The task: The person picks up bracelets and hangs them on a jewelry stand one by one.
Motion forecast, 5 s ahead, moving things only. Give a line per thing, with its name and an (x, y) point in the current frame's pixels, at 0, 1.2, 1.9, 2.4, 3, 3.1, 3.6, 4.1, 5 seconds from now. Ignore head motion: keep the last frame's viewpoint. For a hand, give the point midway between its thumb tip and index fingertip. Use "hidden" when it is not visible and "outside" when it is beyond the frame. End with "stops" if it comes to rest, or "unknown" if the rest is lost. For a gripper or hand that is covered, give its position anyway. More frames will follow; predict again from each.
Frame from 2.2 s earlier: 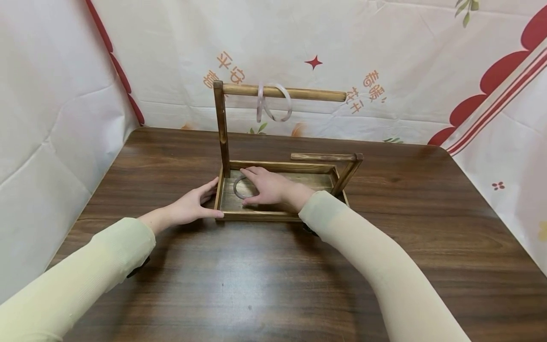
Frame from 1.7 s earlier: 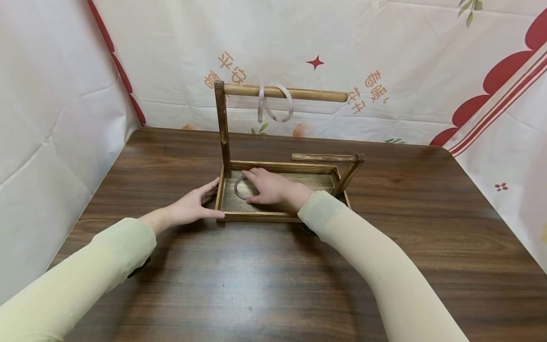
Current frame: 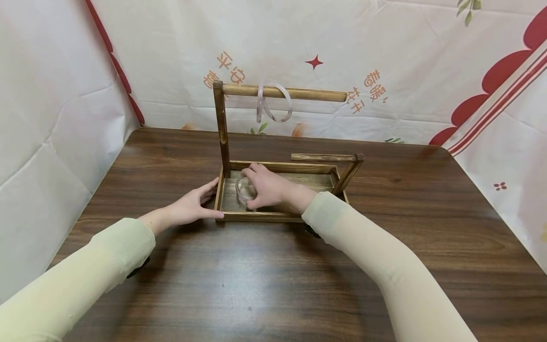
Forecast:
translucent mauve bangle: (247, 190) (247, 187) (244, 181) (246, 171) (272, 156) (279, 152) (307, 140) (333, 127) (353, 112)
right hand: (253, 189) (252, 186) (247, 182) (250, 172) (277, 155) (283, 152) (311, 137) (338, 124) (361, 106)

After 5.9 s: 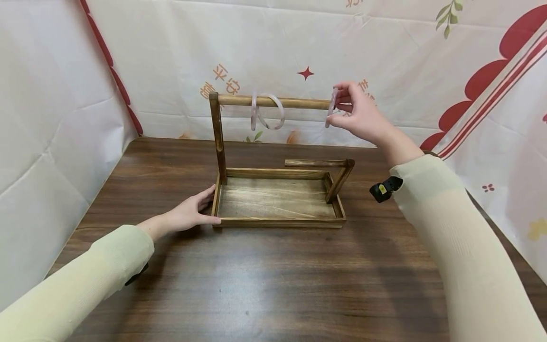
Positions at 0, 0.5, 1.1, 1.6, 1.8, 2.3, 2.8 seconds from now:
translucent mauve bangle: (331, 107) (322, 104) (309, 104) (297, 107) (295, 108) (293, 110) hidden
right hand: (338, 103) (328, 100) (315, 101) (305, 104) (302, 105) (300, 108) unknown

